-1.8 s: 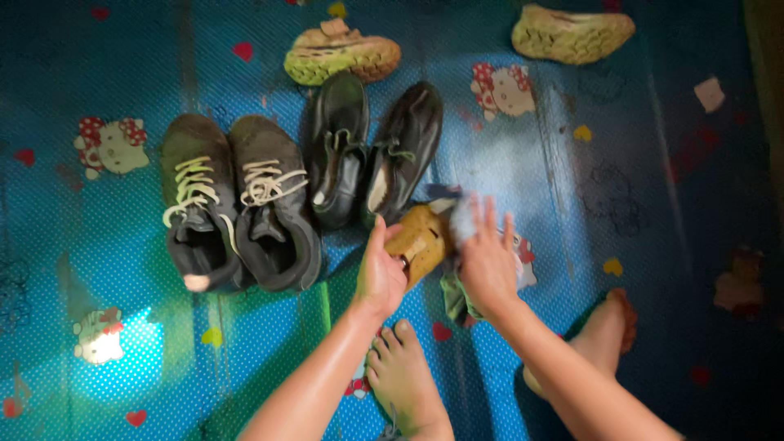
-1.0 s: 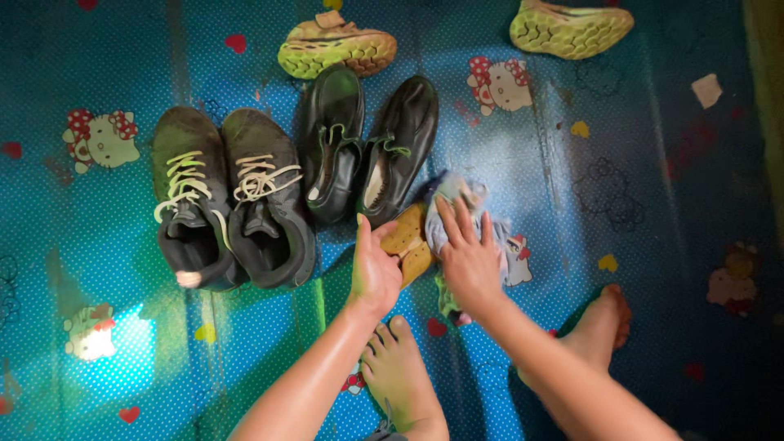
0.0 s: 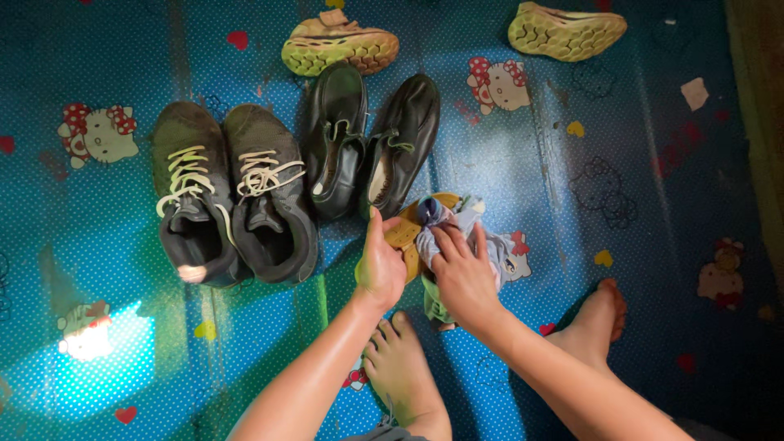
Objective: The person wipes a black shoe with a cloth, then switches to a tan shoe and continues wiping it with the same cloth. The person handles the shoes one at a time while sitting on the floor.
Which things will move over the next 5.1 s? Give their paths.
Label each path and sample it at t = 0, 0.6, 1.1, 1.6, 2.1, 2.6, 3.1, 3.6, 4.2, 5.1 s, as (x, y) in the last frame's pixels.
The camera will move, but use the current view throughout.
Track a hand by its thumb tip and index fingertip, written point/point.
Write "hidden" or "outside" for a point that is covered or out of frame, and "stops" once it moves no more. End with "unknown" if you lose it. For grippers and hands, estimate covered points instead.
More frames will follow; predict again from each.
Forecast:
small tan shoe: (409, 234) (425, 223) (403, 239) (405, 242) (402, 243) (399, 242) (408, 259) (414, 259) (442, 230) (425, 252)
light blue patterned cloth: (463, 247) (456, 268) (465, 236) (445, 249) (460, 237) (457, 237) (440, 252) (451, 254) (445, 256) (454, 275)
left hand: (371, 214)/(404, 215) (367, 211)/(405, 215) (352, 216)/(401, 213) (351, 219)/(397, 212) (367, 247)/(353, 239) (362, 255)/(365, 246) (422, 296)/(384, 238) (415, 298)/(395, 234) (418, 273)/(396, 222) (406, 290)/(398, 237)
right hand: (437, 272)/(439, 261) (431, 315)/(425, 279) (418, 235)/(437, 216) (414, 255)/(419, 225) (440, 229)/(438, 205) (470, 232)/(472, 203) (443, 260)/(429, 230) (432, 259)/(427, 229) (440, 273)/(432, 235) (464, 241)/(468, 219)

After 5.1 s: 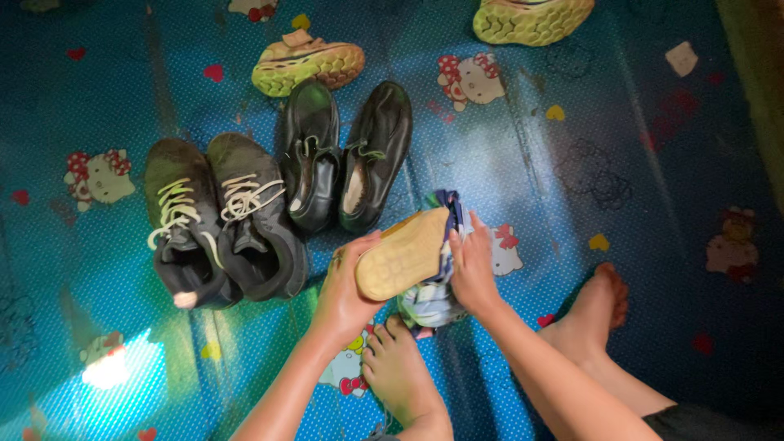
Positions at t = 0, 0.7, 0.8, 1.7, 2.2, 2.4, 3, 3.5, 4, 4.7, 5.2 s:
small tan shoe: (404, 252) (424, 225) (396, 253) (401, 252) (394, 231) (395, 242) (408, 201) (392, 234) (411, 203) (412, 251) (395, 244)
light blue patterned cloth: (443, 272) (424, 259) (428, 258) (443, 251) (421, 268) (443, 247) (414, 236) (436, 265) (405, 227) (427, 239) (438, 256)
left hand: (390, 292)/(375, 240) (392, 286)/(364, 224) (396, 289)/(371, 232) (413, 298)/(368, 233) (371, 289)/(372, 240) (375, 296)/(386, 250) (369, 290)/(375, 261) (385, 274)/(351, 218) (407, 264)/(369, 207) (410, 303)/(395, 240) (388, 297)/(358, 224)
right hand: (449, 237)/(454, 215) (400, 292)/(395, 246) (428, 248)/(425, 212) (448, 233)/(445, 210) (454, 279)/(438, 248) (455, 226)/(446, 212) (391, 254)/(383, 219) (452, 204)/(449, 205) (414, 251)/(393, 220) (422, 283)/(410, 234) (457, 203)/(447, 193)

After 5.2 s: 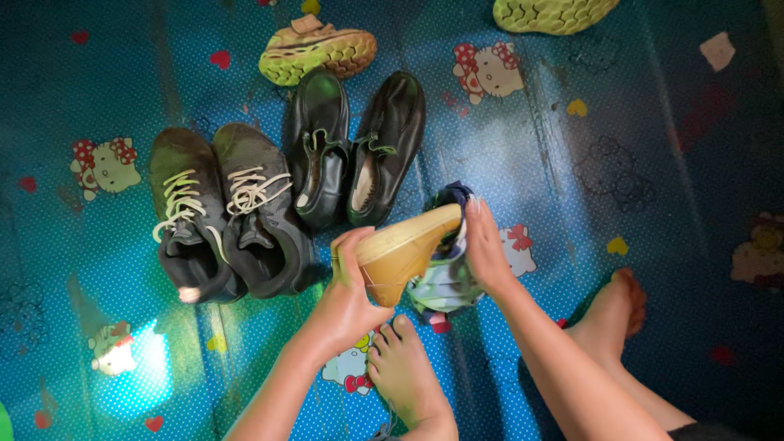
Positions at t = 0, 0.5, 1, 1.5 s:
small tan shoe: (404, 249) (410, 248) (424, 221) (425, 222)
light blue patterned cloth: (450, 260) (454, 248) (436, 255) (434, 260)
left hand: (394, 304)/(366, 227) (406, 297)/(373, 221) (399, 287)/(386, 231) (392, 293)/(384, 241)
right hand: (472, 205)/(462, 193) (432, 259)/(428, 224) (401, 292)/(396, 254) (395, 301)/(392, 253)

